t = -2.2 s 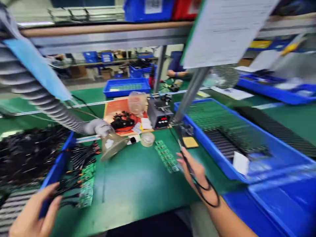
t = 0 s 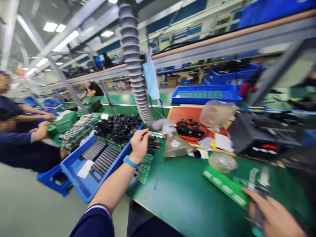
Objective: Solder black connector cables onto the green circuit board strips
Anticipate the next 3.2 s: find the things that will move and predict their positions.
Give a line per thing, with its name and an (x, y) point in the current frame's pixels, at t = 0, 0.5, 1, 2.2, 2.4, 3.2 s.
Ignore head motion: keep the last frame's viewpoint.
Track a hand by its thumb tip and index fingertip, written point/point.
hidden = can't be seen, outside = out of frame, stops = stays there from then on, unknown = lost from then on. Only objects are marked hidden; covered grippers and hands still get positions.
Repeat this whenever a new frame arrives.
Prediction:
soldering iron: hidden (232, 211) (228, 176) (218, 177) stops
green circuit board strip: (222, 195) (205, 195) (217, 199) stops
small bunch of black connector cables: (146, 137) (172, 202) (191, 183) (197, 179) (197, 179) (201, 174)
left hand: (147, 133)/(149, 132) (189, 192)/(183, 194) (206, 171)/(200, 171) (207, 172)/(203, 180) (207, 173)/(202, 178) (205, 177)/(203, 176)

